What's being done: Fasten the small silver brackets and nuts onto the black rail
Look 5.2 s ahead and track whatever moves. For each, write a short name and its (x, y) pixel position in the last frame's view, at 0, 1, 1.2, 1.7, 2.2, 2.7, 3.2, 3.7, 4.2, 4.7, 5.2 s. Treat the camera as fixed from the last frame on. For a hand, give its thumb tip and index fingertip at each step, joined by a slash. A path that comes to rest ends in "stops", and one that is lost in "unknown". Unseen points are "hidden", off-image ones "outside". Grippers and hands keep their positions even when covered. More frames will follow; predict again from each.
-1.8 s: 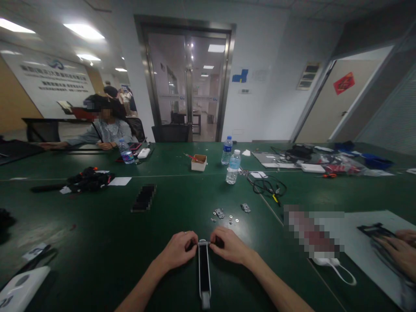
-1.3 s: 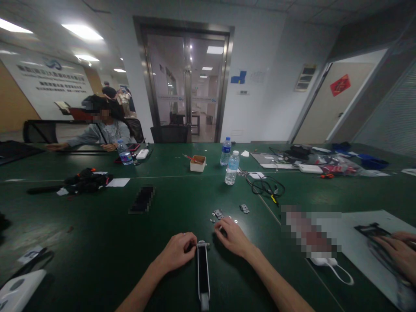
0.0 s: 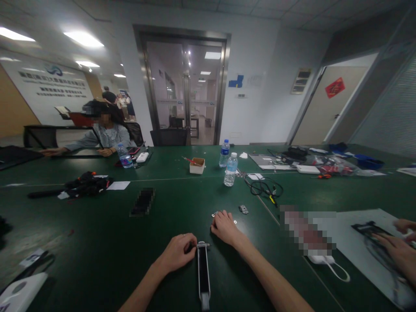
small silver washer: (212, 223) hidden hidden hidden (194, 244) (191, 258) (187, 272) (191, 257) (196, 245) hidden hidden
left hand: (194, 250)/(197, 248) (199, 242)/(198, 247) (198, 241)/(197, 247) (196, 243)/(195, 247) (194, 243)/(191, 246) (187, 251)/(185, 250) (182, 275)/(188, 270) (185, 267)/(187, 266) (191, 248)/(194, 248) (192, 245)/(194, 246) (194, 245)/(197, 246)
right hand: (214, 225)/(215, 225) (198, 242)/(198, 244) (198, 241)/(199, 244) (196, 247)/(197, 247) (198, 248)/(196, 249) (207, 237)/(204, 238) (207, 235)/(205, 237) (208, 236)/(205, 238) (213, 246)/(211, 243) stops

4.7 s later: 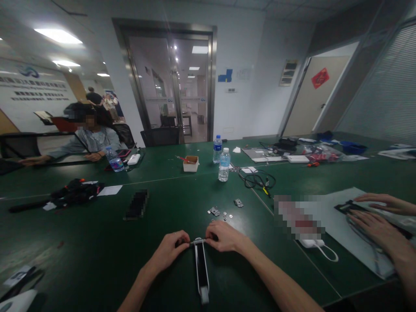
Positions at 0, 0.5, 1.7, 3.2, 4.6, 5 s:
small silver washer: (231, 217) (231, 217) (229, 217) (207, 238) hidden hidden
right hand: (208, 242)/(210, 242) (209, 241)/(209, 242) (231, 219)/(230, 218) (210, 238)/(209, 239) (209, 241)/(208, 242) (209, 241)/(208, 242)

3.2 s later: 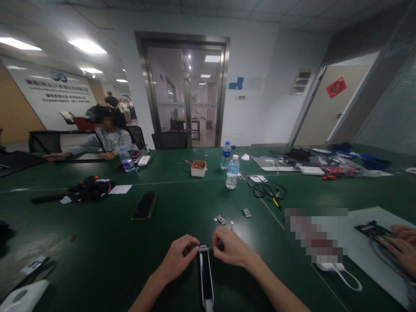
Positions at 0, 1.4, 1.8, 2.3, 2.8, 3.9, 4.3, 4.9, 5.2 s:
right hand: (216, 247)/(216, 247) (215, 250)/(214, 251) (215, 249)/(214, 251) (214, 244)/(215, 246) (234, 224)/(227, 217) (237, 224)/(234, 222) (238, 223)/(235, 225) (238, 228)/(237, 229) (233, 228)/(231, 228)

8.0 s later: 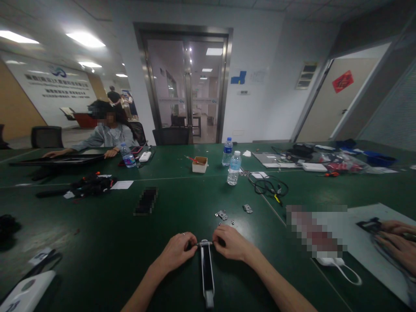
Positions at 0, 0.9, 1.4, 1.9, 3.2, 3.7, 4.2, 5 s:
small silver bracket: (248, 209) (248, 209) (248, 209) (246, 208) (236, 210) (239, 208) (242, 206) (244, 208)
small silver bracket: (222, 215) (222, 215) (222, 215) (222, 215) (222, 215) (223, 214) (237, 212) hidden
right hand: (217, 244)/(216, 246) (217, 243)/(216, 246) (228, 226)/(226, 227) (246, 209)/(247, 209) (238, 212)/(238, 213) (231, 217)/(222, 213) (247, 209)/(243, 204) (225, 218)/(220, 214)

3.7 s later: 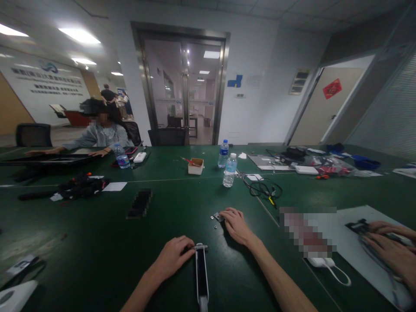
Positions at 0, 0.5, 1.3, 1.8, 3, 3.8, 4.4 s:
small silver bracket: (218, 217) (232, 214) hidden hidden hidden (233, 213) (233, 213)
small silver nut: hidden (216, 216) (216, 216) (220, 222) (221, 229) (204, 239) (197, 245)
right hand: (227, 220)/(218, 215) (243, 211)/(239, 206) (220, 221)/(216, 217) (223, 222)/(222, 223) (222, 228)/(223, 227) (206, 240)/(205, 241) (199, 249)/(199, 252)

